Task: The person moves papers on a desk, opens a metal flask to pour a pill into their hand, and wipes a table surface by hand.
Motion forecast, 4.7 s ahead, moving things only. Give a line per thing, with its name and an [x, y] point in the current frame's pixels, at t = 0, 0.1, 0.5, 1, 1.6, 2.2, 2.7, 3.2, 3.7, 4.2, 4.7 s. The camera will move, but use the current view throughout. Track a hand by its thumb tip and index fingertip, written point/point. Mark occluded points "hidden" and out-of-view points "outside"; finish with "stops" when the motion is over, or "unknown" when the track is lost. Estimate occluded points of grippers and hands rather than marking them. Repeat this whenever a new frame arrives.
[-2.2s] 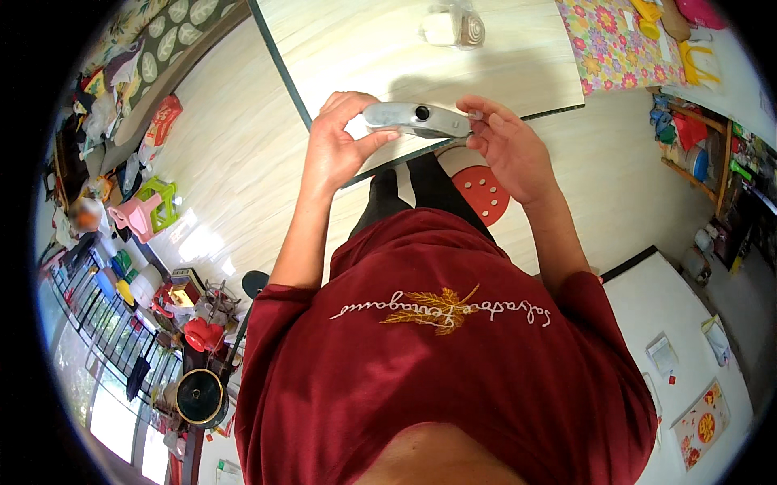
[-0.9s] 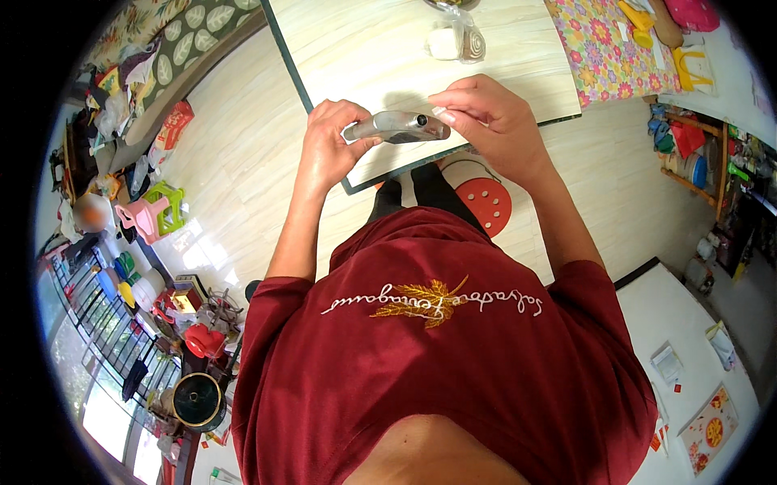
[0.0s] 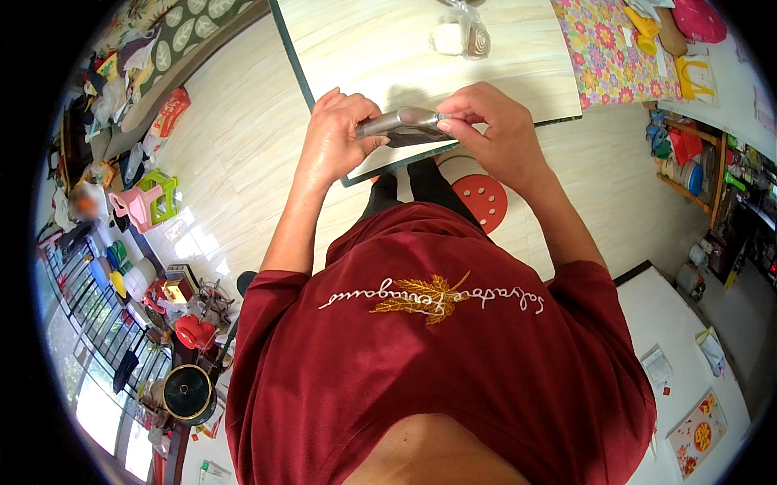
stainless steel hip flask: [403, 127] [404, 129] [419, 136] [432, 130] [350, 163] [363, 157] [369, 147] [357, 154] [357, 164] [350, 189] [347, 185]
small metal flask cap: [441, 119] [442, 121] [455, 106] [463, 101] [330, 139] [356, 142] [365, 131] [352, 141] [353, 148] [345, 176] [335, 171]
left hand: [380, 140]/[373, 124] [384, 142]/[376, 125] [409, 150]/[395, 139] [422, 144]/[410, 132] [345, 173]/[340, 159] [357, 164]/[357, 151] [359, 155]/[361, 140] [351, 164]/[352, 150] [351, 173]/[351, 157] [344, 198]/[345, 181] [341, 194]/[340, 177]
right hand: [450, 123]/[448, 112] [452, 123]/[450, 111] [458, 122]/[459, 98] [463, 115]/[467, 91] [411, 153]/[408, 128] [358, 24]/[360, 3] [365, 140]/[349, 120] [307, 95]/[299, 76] [347, 45]/[353, 23] [386, 116]/[391, 92] [399, 93]/[411, 71]

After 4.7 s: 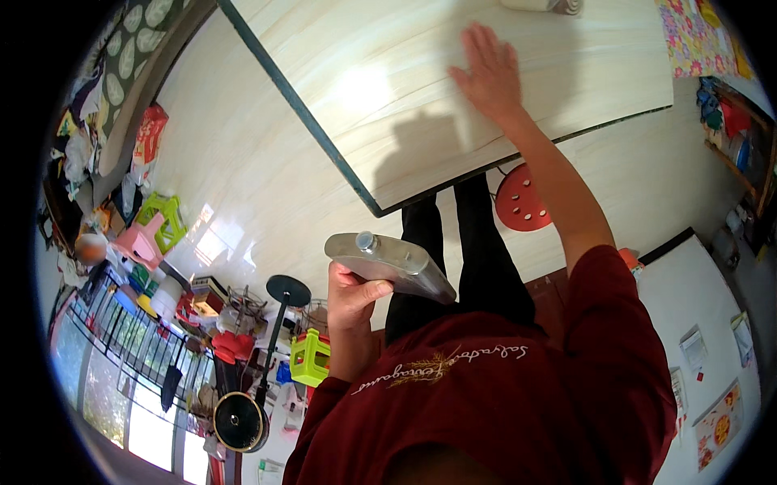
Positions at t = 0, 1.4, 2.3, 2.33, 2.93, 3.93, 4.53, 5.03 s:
stainless steel hip flask: [391, 266] [383, 259] [372, 271] [371, 272] [386, 262] [442, 259] [453, 252] [451, 242]
small metal flask cap: [365, 241] [353, 227] [348, 251] [346, 255] [359, 244] [420, 234] [429, 222] [422, 214]
left hand: [385, 290]/[376, 246] [375, 286]/[367, 235] [372, 294]/[363, 255] [373, 294]/[362, 255] [387, 290]/[373, 247] [439, 283]/[425, 235] [451, 280]/[435, 226] [452, 267]/[432, 218]
right hand: [444, 70]/[461, 34] [465, 56]/[483, 24] [350, 162]/[341, 125] [340, 157]/[329, 121] [408, 177]/[393, 143] [509, 93]/[536, 66] [525, 88]/[545, 56] [418, 87]/[423, 47]

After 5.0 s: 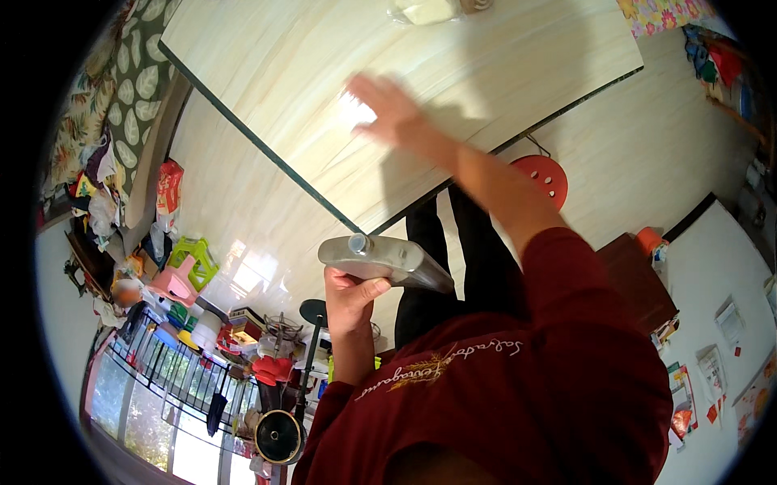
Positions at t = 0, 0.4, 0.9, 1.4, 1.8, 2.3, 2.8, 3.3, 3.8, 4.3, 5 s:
stainless steel hip flask: [386, 262] [364, 260] [373, 261] [382, 257] [391, 256] [408, 254] [396, 254] [374, 215] [390, 303] [475, 335] [526, 414]
small metal flask cap: [358, 244] [331, 239] [343, 238] [348, 235] [356, 236] [381, 228] [366, 223] [352, 166] [381, 230] [408, 338] [556, 412]
left hand: [386, 283]/[371, 245] [365, 284]/[351, 249] [373, 287]/[362, 250] [381, 280]/[367, 244] [392, 282]/[374, 237] [408, 278]/[393, 236] [393, 274]/[380, 240] [373, 243]/[354, 225] [375, 306]/[360, 280] [188, 350]/[257, 337] [428, 426]/[403, 416]
right hand: [368, 125]/[360, 89] [396, 132]/[401, 101] [477, 86]/[497, 57] [412, 98]/[410, 60] [508, 44]/[538, 28] [379, 195]/[366, 166] [496, 105]/[524, 81] [538, 87]/[504, 118] [418, 321]/[434, 225] [543, 358]/[532, 314] [540, 421]/[546, 405]

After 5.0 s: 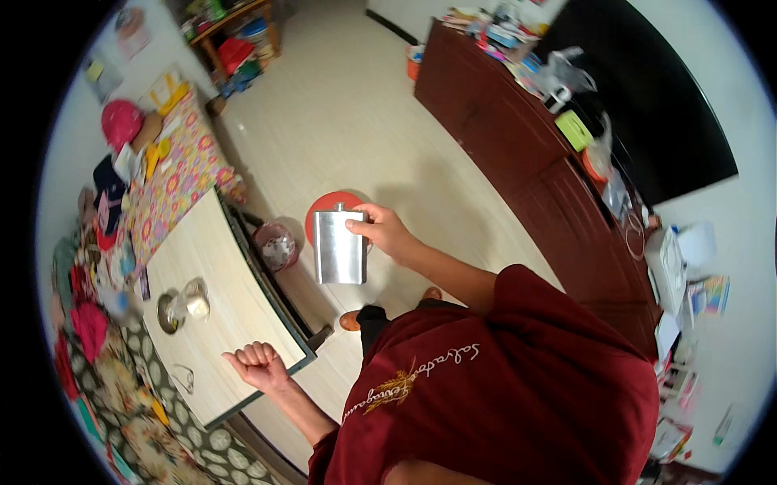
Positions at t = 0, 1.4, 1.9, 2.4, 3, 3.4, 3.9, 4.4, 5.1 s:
stainless steel hip flask: [340, 246] [587, 265] [627, 293] [652, 256] [651, 208] [645, 204] [645, 205] [655, 206] [655, 206]
small metal flask cap: [340, 206] [602, 275] [636, 302] [656, 259] [652, 207] [645, 204] [646, 205] [660, 206] [660, 206]
left hand: [225, 350]/[250, 365] [538, 162]/[529, 176] [629, 232]/[623, 239] [640, 223]/[636, 227] [645, 195]/[644, 199] [650, 202]/[651, 206] [657, 211]/[657, 216] [673, 217]/[670, 222] [694, 233]/[692, 228]
right hand: [350, 222]/[351, 216] [595, 275]/[591, 278] [629, 300]/[626, 303] [652, 262]/[652, 265] [650, 213]/[652, 213] [644, 211]/[646, 207] [644, 213]/[648, 208] [673, 222]/[674, 217] [689, 224]/[683, 218]

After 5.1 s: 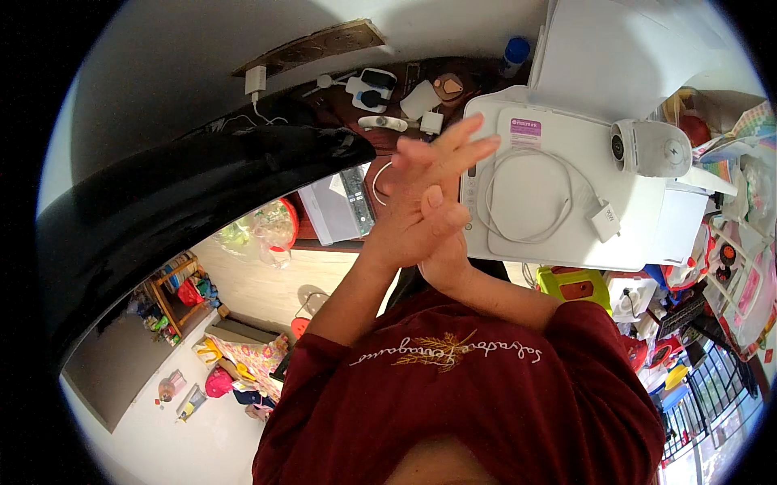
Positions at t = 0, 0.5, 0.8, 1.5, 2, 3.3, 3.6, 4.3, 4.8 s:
left hand: [474, 222]/[485, 144] [486, 289]/[489, 205] [511, 274]/[499, 194] [503, 280]/[504, 203] [514, 283]/[510, 217] [420, 232]/[453, 234] [457, 240]/[459, 234] [375, 247]/[441, 271] [493, 299]/[505, 255]
right hand: [430, 194]/[420, 147] [437, 205]/[403, 198] [472, 180]/[442, 148] [438, 222]/[408, 197] [536, 157]/[501, 134] [433, 306]/[417, 269] [414, 297]/[426, 293] [424, 241]/[388, 250] [447, 215]/[395, 219]

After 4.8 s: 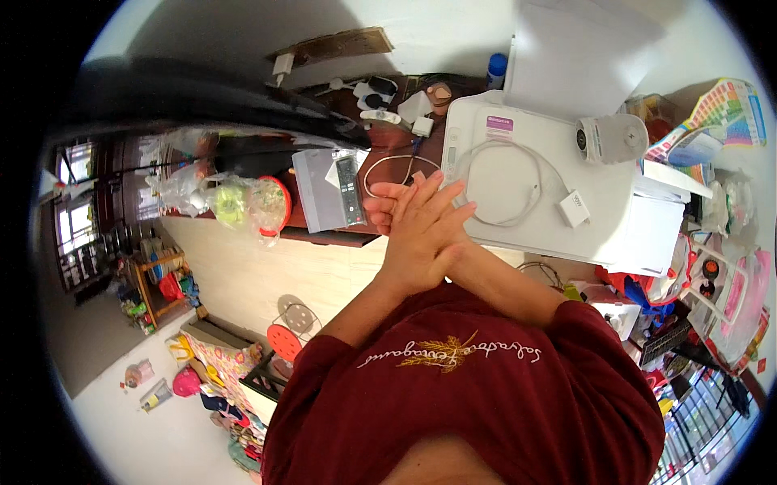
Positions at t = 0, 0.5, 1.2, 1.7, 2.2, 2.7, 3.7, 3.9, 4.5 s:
white security camera: [612, 139] [612, 139] [612, 139] [612, 139] [615, 135] [515, 145] [354, 201] [366, 185] [386, 174]
left hand: [460, 246]/[471, 206] [386, 222]/[379, 197] [409, 248]/[409, 200] [403, 271]/[400, 243] [414, 298]/[412, 281] [395, 275]/[380, 238] [344, 199]/[340, 190] [358, 181]/[353, 173] [376, 166]/[378, 152]
right hand: [424, 179]/[378, 181] [370, 243]/[357, 179] [416, 273]/[423, 260] [454, 241]/[443, 221] [636, 139]/[639, 143] [546, 158]/[543, 144] [562, 212]/[563, 202] [570, 221]/[570, 211] [582, 241]/[583, 231]

